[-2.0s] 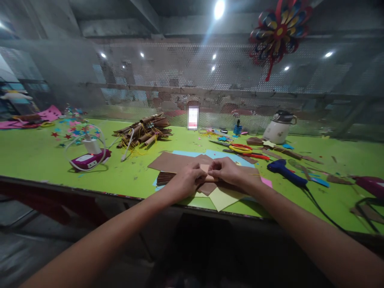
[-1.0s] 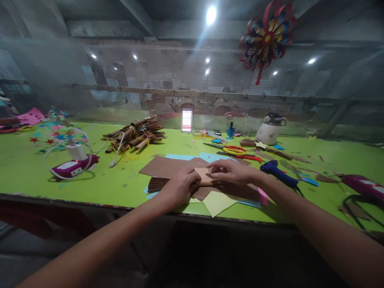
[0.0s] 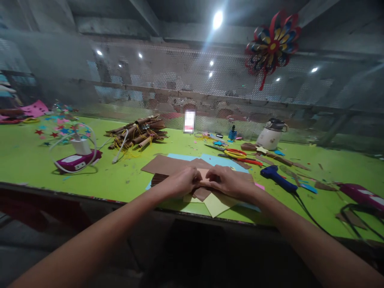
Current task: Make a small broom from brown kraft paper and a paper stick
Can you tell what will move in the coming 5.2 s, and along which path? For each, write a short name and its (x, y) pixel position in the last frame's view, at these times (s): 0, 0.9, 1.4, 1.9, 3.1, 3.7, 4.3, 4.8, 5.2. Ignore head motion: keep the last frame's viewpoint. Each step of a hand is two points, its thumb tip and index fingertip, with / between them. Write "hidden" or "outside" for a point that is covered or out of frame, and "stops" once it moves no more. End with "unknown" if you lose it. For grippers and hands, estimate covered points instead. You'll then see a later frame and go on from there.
brown kraft paper broom: (200, 182) (200, 182) (201, 182) (201, 180) (199, 173) (200, 173) (199, 167) (198, 143) (195, 138)
right hand: (203, 184)/(208, 186) (205, 181)/(210, 186) (206, 180)/(210, 182) (209, 183)/(212, 187) (206, 176)/(208, 181) (205, 174)/(206, 178) (208, 174)/(207, 173) (218, 158)/(213, 155) (217, 160)/(211, 144)

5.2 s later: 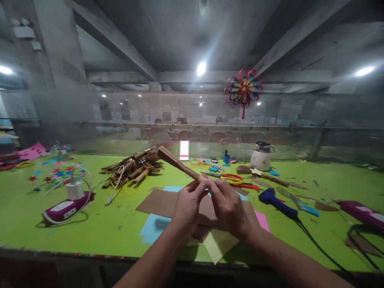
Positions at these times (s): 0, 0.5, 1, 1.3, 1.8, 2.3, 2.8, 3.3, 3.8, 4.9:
brown kraft paper broom: (191, 173) (187, 178) (188, 180) (186, 176) (181, 173) (186, 172) (171, 168) (165, 177) (165, 179) (183, 152)
thin white tape roll: (194, 162) (194, 162) (194, 162) (194, 162) (194, 162) (194, 162) (194, 162) (195, 163) (196, 165) (214, 147)
left hand: (208, 182)/(211, 179) (205, 183)/(203, 181) (201, 185)/(200, 183) (199, 180)/(200, 179) (195, 177)/(195, 177) (197, 177)/(200, 177) (181, 173)/(183, 174) (172, 176)/(175, 179) (172, 178)/(174, 180) (188, 154)/(191, 155)
right hand: (213, 194)/(206, 178) (210, 197)/(203, 182) (208, 197)/(201, 189) (206, 193)/(199, 183) (199, 192)/(193, 179) (206, 193)/(197, 179) (191, 185)/(188, 176) unknown

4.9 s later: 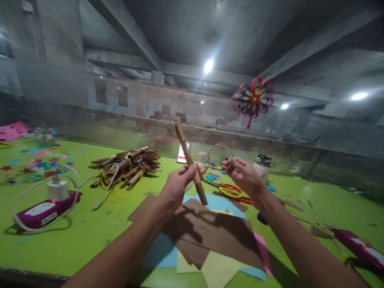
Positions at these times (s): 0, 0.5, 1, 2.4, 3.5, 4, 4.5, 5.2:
brown kraft paper broom: (191, 164) (210, 169) (197, 173) (202, 171) (200, 178) (205, 178) (202, 177) (200, 178)
thin white tape roll: (220, 158) (225, 167) (239, 171) (242, 191) (236, 240) (224, 225) (231, 224) hidden
left hand: (198, 168)/(199, 168) (215, 178)/(218, 179) (200, 174)/(203, 177) (206, 175)/(208, 178) (203, 182)/(206, 186) (212, 185)/(216, 191) (209, 182)/(212, 183) (207, 180)/(209, 181)
right hand: (232, 160)/(230, 163) (237, 165)/(235, 169) (248, 162)/(251, 166) (255, 189)/(252, 189) (221, 194)/(218, 202) (218, 187)/(215, 195) (225, 189)/(221, 193) (213, 205)/(212, 197)

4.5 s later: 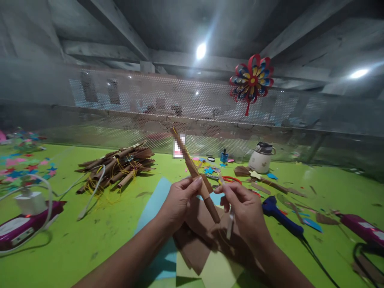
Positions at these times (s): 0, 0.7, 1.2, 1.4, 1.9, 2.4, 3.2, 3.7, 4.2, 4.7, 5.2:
thin white tape roll: (230, 223) hidden hidden hidden (226, 224) (212, 231) (218, 229) (218, 225) stops
left hand: (203, 180)/(207, 181) (200, 178)/(203, 179) (201, 182)/(203, 182) (204, 187)/(205, 183) (202, 185)/(203, 180) (205, 188)/(207, 182) (207, 188)/(208, 182) (210, 190)/(211, 183) (212, 192)/(212, 183) (212, 195)/(212, 183) (214, 198)/(213, 188)
right hand: (222, 187)/(218, 191) (209, 205)/(208, 197) (211, 202)/(205, 194) (211, 203)/(205, 197) (220, 190)/(216, 193) (210, 187)/(206, 196) (209, 185)/(207, 195) (208, 184)/(209, 197) (209, 185)/(213, 201) stops

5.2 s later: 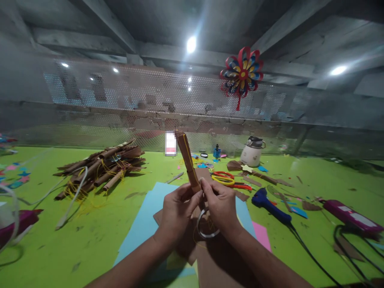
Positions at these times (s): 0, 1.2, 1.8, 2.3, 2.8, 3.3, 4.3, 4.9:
brown kraft paper broom: (193, 177) (190, 178) (193, 177) (198, 178) (197, 176) (203, 178) (196, 178) (186, 176)
thin white tape roll: (209, 223) (208, 236) (206, 230) (203, 226) (203, 228) (205, 230) (233, 233) (218, 231)
left hand: (205, 196)/(204, 186) (201, 190)/(200, 182) (207, 191)/(206, 183) (205, 194)/(205, 184) (201, 194)/(204, 185) (199, 194)/(203, 183) (199, 191)/(202, 183) (195, 186)/(197, 180)
right hand: (202, 182)/(203, 198) (201, 181)/(202, 195) (203, 179)/(205, 196) (203, 181)/(207, 199) (201, 180)/(203, 198) (204, 182)/(203, 196) (201, 192)/(200, 182) (201, 193)/(205, 199)

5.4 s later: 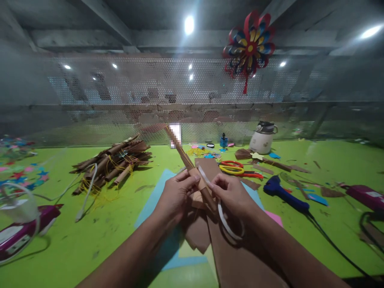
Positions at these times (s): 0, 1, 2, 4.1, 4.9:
brown kraft paper broom: (192, 170) (194, 176) (194, 178) (189, 186) (184, 192)
thin white tape roll: (231, 221) (223, 231) (222, 235) (223, 232) (218, 234)
left hand: (202, 177)/(202, 172) (203, 182)/(204, 177) (201, 182)/(203, 176) (196, 194)/(196, 187) (191, 195)/(190, 190)
right hand: (207, 183)/(212, 191) (206, 185)/(202, 180) (205, 196)/(198, 176) (327, 192)/(327, 195) unknown

